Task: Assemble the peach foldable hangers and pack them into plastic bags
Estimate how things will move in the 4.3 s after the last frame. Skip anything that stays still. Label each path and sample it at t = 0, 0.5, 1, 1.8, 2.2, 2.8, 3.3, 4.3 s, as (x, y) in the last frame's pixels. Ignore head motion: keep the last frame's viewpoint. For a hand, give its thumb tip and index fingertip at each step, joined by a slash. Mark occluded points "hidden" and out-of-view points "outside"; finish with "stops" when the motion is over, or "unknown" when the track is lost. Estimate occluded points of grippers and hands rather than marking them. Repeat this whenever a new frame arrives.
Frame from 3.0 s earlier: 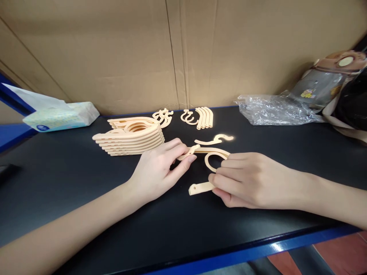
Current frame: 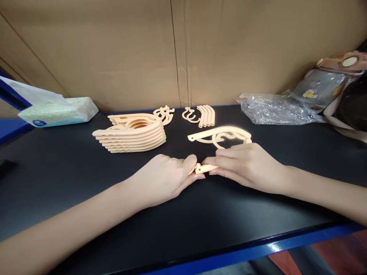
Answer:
small peach hanger clip: (192, 169) (193, 171) (192, 173) (192, 170) (194, 171) (195, 177) stops
left hand: (200, 174)/(185, 175) (203, 172)/(185, 176) (207, 179)/(186, 181) (206, 174)/(187, 176) (207, 176)/(188, 177) (205, 181)/(185, 178) (200, 175)/(186, 179) (202, 182)/(189, 181)
right hand: (214, 170)/(205, 165) (216, 171)/(208, 167) (216, 172)/(209, 167) (218, 169)/(208, 163) (218, 171)/(205, 165) (218, 178)/(208, 176) (216, 175)/(207, 172) (215, 173)/(205, 168)

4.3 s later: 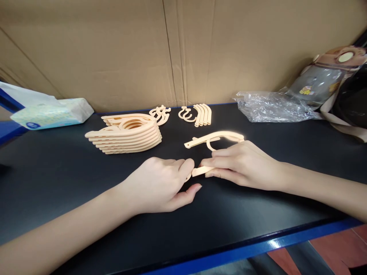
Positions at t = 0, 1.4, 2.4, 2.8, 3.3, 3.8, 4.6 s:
peach foldable hanger: (219, 147) (220, 158) (220, 160) (218, 160) (216, 157) stops
small peach hanger clip: (188, 177) (179, 187) (196, 167) (197, 166) (198, 165) stops
left hand: (197, 182)/(184, 181) (179, 185)/(189, 182) (191, 180)/(204, 171) (188, 183)/(202, 178) (194, 181)/(196, 179) (193, 180)/(196, 179) (196, 183)/(200, 177)
right hand: (209, 173)/(200, 167) (215, 146)/(209, 144) (217, 144)/(212, 141) (217, 143)/(212, 142) (216, 145)/(210, 142) (216, 146)/(209, 143) (215, 148)/(208, 144)

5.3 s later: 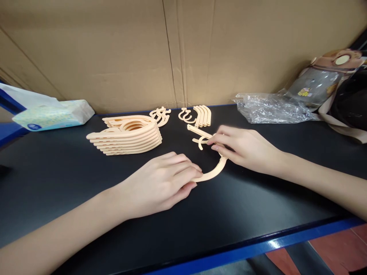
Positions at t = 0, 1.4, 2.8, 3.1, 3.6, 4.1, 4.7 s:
peach foldable hanger: (218, 160) (189, 177) (184, 168) (184, 168) (181, 163) (181, 159) (181, 157)
small peach hanger clip: (211, 141) (211, 141) (222, 147) (219, 149) (218, 146) (217, 139) (215, 150)
left hand: (195, 182)/(202, 179) (185, 167)/(180, 160) (194, 173)/(193, 168) (196, 180)/(193, 176) (195, 171)/(191, 172) (193, 168)/(187, 172) (192, 165)/(187, 169)
right hand: (216, 146)/(208, 146) (208, 182)/(198, 183) (222, 144)/(217, 145) (221, 144)/(212, 146) (214, 147)/(218, 148) (216, 143)/(217, 145) (211, 155)/(209, 162)

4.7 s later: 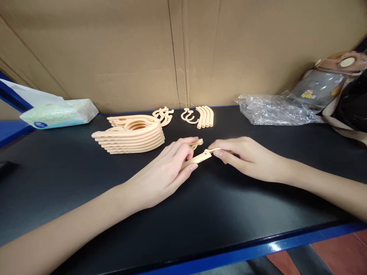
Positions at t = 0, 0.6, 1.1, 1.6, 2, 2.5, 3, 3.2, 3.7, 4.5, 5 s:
peach foldable hanger: (185, 156) (187, 157) (189, 159) (190, 160) (189, 162) (190, 162) (190, 163) (189, 165) stops
small peach hanger clip: (219, 150) (222, 155) (221, 160) (222, 161) (222, 162) (223, 163) (224, 165) (227, 169) (223, 169) (202, 176) hidden
left hand: (195, 164)/(190, 169) (198, 168)/(198, 170) (198, 169)/(200, 170) (198, 170)/(201, 170) (199, 171)/(199, 173) (200, 173)/(199, 173) (200, 173)/(198, 177) (187, 161)/(194, 164) (185, 156)/(186, 148) (181, 148)/(173, 146) (183, 151)/(176, 151)
right hand: (215, 154)/(212, 162) (211, 163)/(221, 168) (212, 163)/(220, 164) (212, 164)/(219, 161) (213, 165)/(221, 165) (211, 169)/(221, 167) (212, 169)/(223, 170) (214, 178)/(219, 171) (224, 173)/(221, 177) (217, 199)/(219, 189) (218, 179)/(207, 178)

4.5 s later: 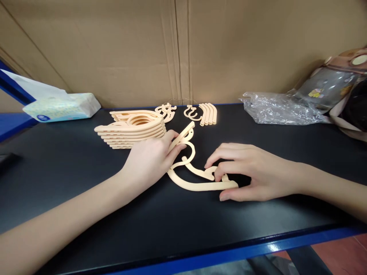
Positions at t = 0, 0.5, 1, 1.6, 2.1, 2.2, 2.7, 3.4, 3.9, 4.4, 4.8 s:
peach foldable hanger: (190, 163) (192, 163) (193, 165) (195, 166) (195, 168) (195, 168) (209, 162) (207, 159) (204, 149) stops
left hand: (184, 144)/(176, 143) (186, 147)/(179, 147) (191, 153)/(185, 151) (190, 158)/(191, 147) (183, 151)/(188, 151) (179, 151)/(189, 150) (187, 165)/(201, 147) (199, 175)/(201, 140) (197, 169)/(198, 130) (197, 170)/(202, 132) (197, 170)/(204, 131)
right hand: (221, 196)/(222, 186) (221, 177)/(210, 175) (219, 168)/(211, 168) (217, 162)/(210, 160) (218, 157)/(211, 156) (217, 161)/(211, 159) (218, 188)/(198, 146) (217, 178)/(205, 136) (218, 142)/(228, 153) (217, 143)/(226, 153) (218, 147)/(232, 155)

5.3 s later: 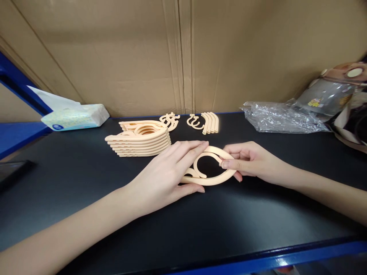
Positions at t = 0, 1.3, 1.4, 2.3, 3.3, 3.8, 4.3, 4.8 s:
peach foldable hanger: (206, 166) (138, 129) stops
pair of peach hanger arms: (215, 122) (215, 122) (215, 122) (215, 122) (215, 122) (215, 122) (224, 136) (242, 162)
left hand: (204, 185)/(210, 147) (143, 135)/(144, 114) (143, 136)/(146, 115) (144, 136)/(146, 115) (201, 187)/(208, 162) (202, 188)/(208, 162) (202, 188)/(206, 163) (203, 186)/(205, 153)
right hand: (217, 169)/(227, 172) (215, 162)/(213, 168) (215, 163)/(213, 168) (215, 164)/(214, 171) (221, 142)/(221, 144) (213, 117)/(218, 114) unknown

